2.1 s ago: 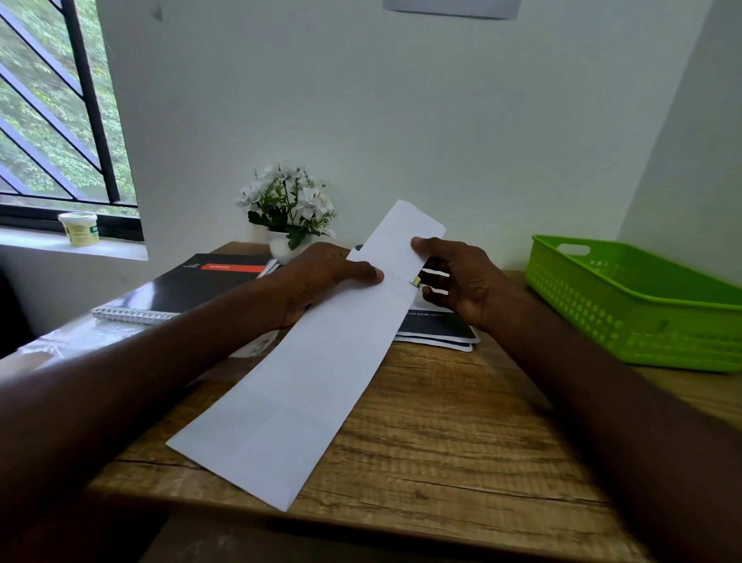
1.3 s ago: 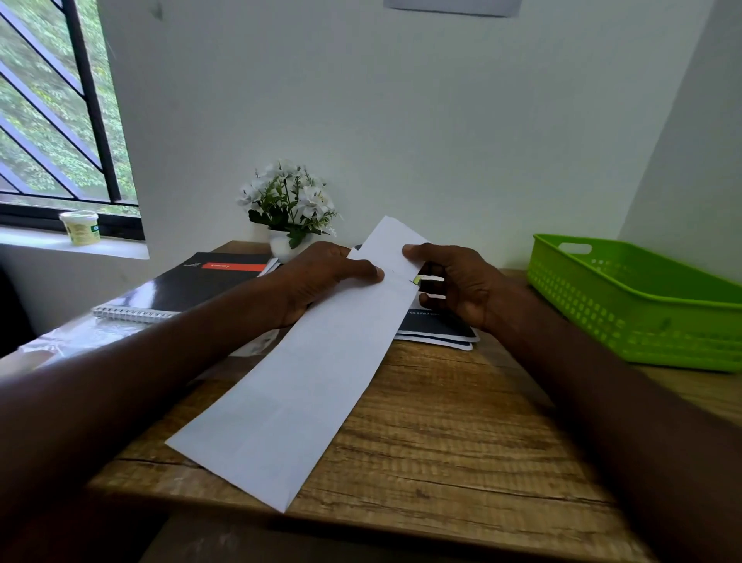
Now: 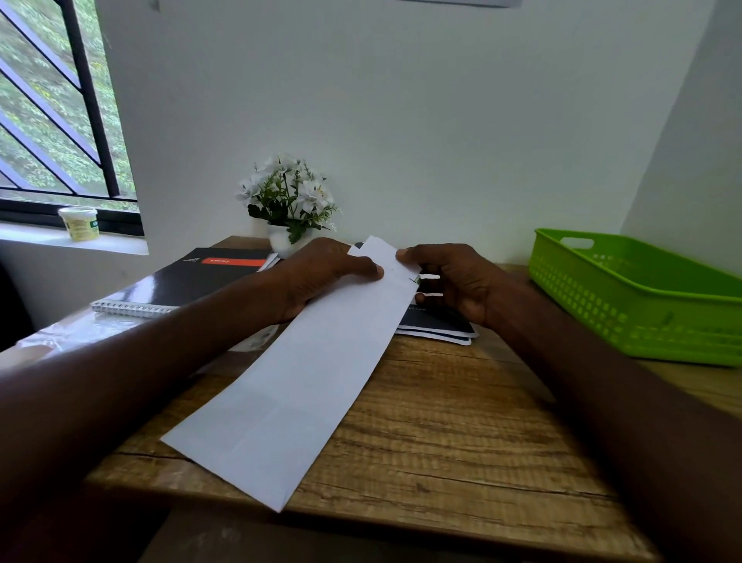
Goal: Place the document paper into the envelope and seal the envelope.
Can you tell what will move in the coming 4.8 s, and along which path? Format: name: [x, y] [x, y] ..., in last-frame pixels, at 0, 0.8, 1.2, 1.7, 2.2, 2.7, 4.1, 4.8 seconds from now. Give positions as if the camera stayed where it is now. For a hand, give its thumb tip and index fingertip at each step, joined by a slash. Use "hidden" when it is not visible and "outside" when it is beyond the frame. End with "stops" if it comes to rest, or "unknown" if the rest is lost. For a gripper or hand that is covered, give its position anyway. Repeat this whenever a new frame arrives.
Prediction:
long white envelope: [308, 375] [313, 375] [317, 377] [330, 370] [325, 371] [325, 359] [320, 358] [313, 359]
left hand: [378, 276]/[371, 278] [382, 276]/[379, 279] [382, 274]/[382, 278] [379, 270]/[382, 280] [376, 265]/[381, 274] [364, 242]/[365, 263] [364, 241]/[361, 262] [371, 245]/[373, 266]
right hand: [399, 257]/[396, 260] [394, 261]/[392, 254] [396, 264]/[392, 251] [398, 261]/[396, 249] [400, 267]/[395, 251] [407, 247]/[395, 250] [402, 232]/[391, 257] [400, 223]/[395, 269]

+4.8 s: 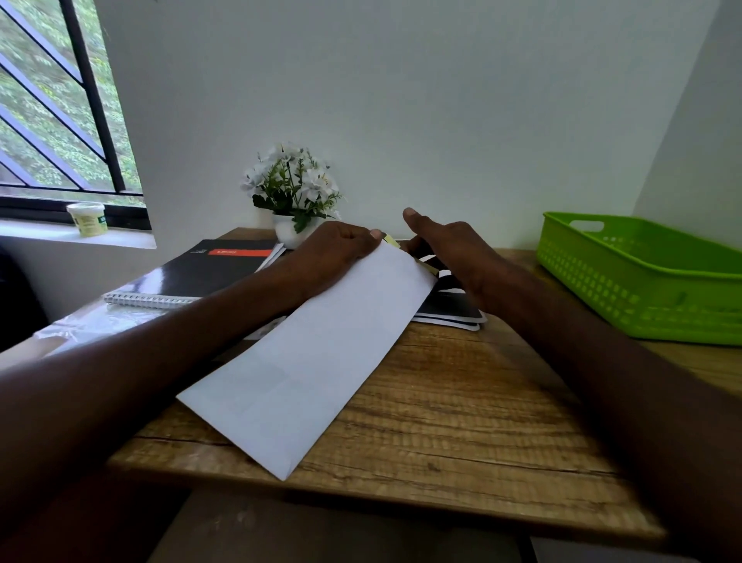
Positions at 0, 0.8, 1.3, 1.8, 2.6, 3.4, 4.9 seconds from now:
long white envelope: [321, 347] [321, 353] [341, 348] [346, 358] [354, 356] [352, 354] [380, 350]
left hand: [376, 233]/[378, 254] [384, 234]/[386, 252] [374, 231]/[376, 247] [379, 247]/[376, 244] [378, 239]/[376, 248] [371, 236]/[367, 240] [370, 205]/[372, 232]
right hand: [405, 209]/[401, 256] [410, 202]/[401, 262] [395, 248]/[398, 242] [401, 245]/[391, 238] [393, 243]/[391, 226] [389, 246]/[391, 249] [394, 236]/[397, 239]

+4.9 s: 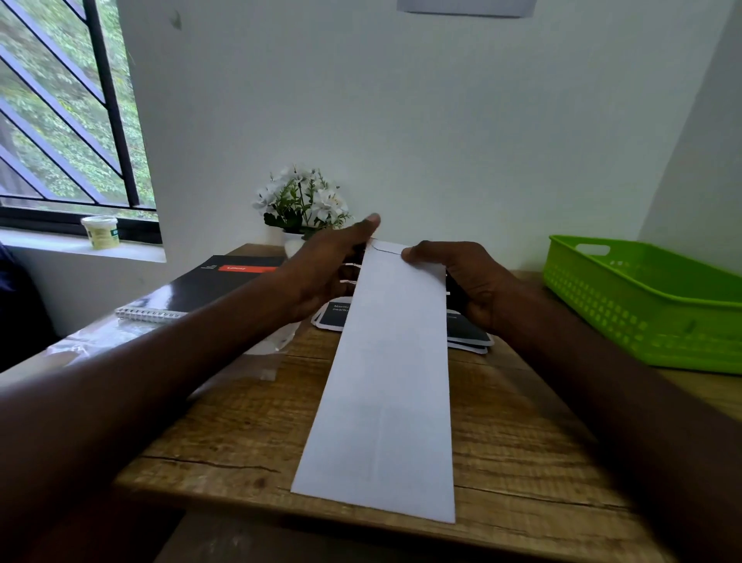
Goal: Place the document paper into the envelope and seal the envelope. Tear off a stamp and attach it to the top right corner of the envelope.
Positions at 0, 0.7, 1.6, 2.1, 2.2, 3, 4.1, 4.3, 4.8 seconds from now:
long white envelope: [387, 369] [383, 362] [395, 355] [437, 293] [453, 268] [394, 423] [423, 415] stops
left hand: [380, 226]/[381, 252] [382, 243]/[378, 251] [374, 243]/[370, 251] [350, 201]/[346, 207] [342, 199]/[336, 200] [357, 380]/[381, 349] [382, 407]/[390, 355] [383, 407]/[393, 356] [391, 341]/[415, 304]
right hand: [404, 256]/[406, 259] [409, 244]/[406, 258] [399, 258]/[397, 271] [420, 254]/[419, 240] [443, 234]/[441, 214] [374, 378]/[373, 360] [432, 405]/[431, 358] [507, 412]/[500, 365] [487, 349]/[490, 326]

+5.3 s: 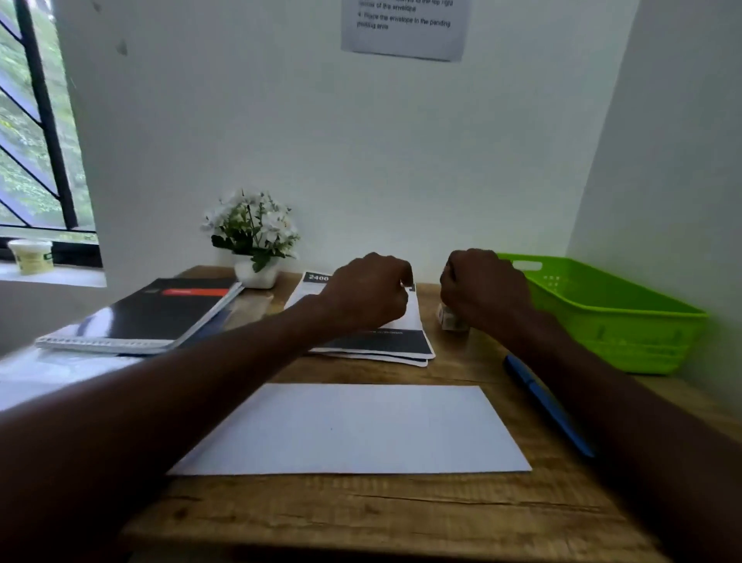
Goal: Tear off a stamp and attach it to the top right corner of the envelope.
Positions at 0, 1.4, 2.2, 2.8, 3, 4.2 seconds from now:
roll of stamps: [452, 318] [409, 291] [408, 294] [446, 320] stops
small teal postage stamp: hidden [396, 275] [375, 266] [402, 284] [403, 278] [412, 270]
left hand: [399, 291]/[412, 284] [387, 280]/[401, 273] [372, 263]/[375, 267] [395, 279]/[394, 281] [400, 274]/[394, 276] [413, 269]/[392, 277]
right hand: [451, 271]/[455, 279] [422, 303]/[413, 292] [412, 305]/[416, 300] [440, 307]/[442, 292] [405, 268]/[409, 274] [411, 271]/[417, 273]

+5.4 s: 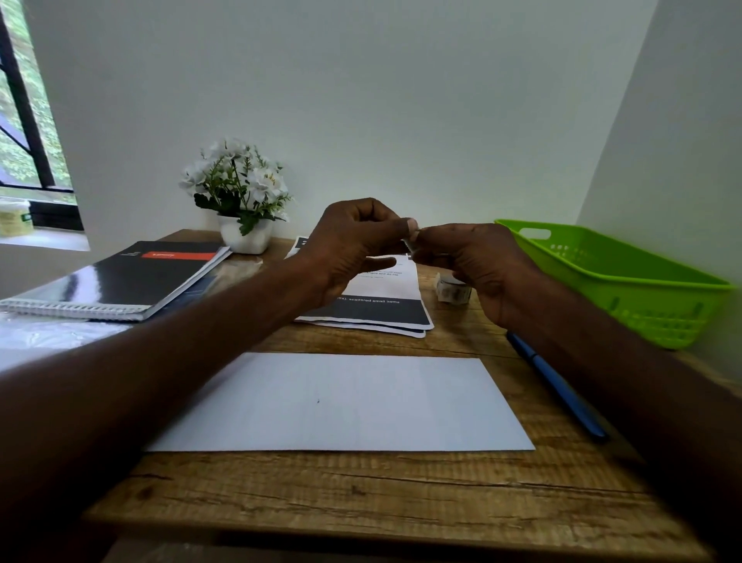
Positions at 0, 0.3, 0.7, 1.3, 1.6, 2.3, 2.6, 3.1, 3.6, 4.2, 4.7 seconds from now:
small teal postage stamp: [408, 245] [407, 247] [407, 242] [408, 244] [408, 243] [411, 219] [414, 220] [410, 224] [421, 222] [422, 218] [404, 235]
left hand: [411, 230]/[395, 228] [409, 233]/[402, 240] [409, 226]/[394, 234] [409, 229]/[403, 238] [410, 227]/[401, 237] [404, 217]/[404, 223] [409, 220]/[402, 224] [410, 225]/[402, 231] [408, 224]/[405, 228] [407, 221]/[401, 223] [396, 225]/[390, 229]
right hand: [411, 235]/[414, 242] [413, 239]/[414, 243] [408, 232]/[417, 236] [408, 238]/[417, 240] [404, 234]/[417, 239] [408, 216]/[416, 219] [407, 211]/[415, 227] [407, 222]/[413, 234] [409, 225]/[418, 229] [412, 223]/[420, 236] [403, 217]/[425, 206]

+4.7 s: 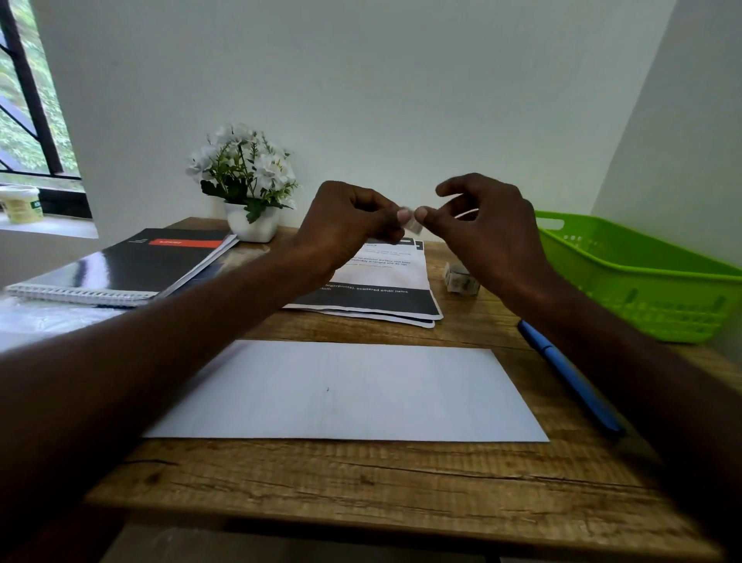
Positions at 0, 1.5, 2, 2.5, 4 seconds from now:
small teal postage stamp: [413, 223] [481, 290] [491, 352] [486, 354] [483, 361]
left hand: [405, 212]/[398, 217] [464, 318]/[456, 315] [466, 357]/[464, 335] [466, 356]/[462, 336] [466, 364]/[479, 346]
right hand: [412, 204]/[435, 193] [486, 289]/[477, 279] [491, 352]/[486, 333] [484, 349]/[491, 348] [516, 331]/[485, 334]

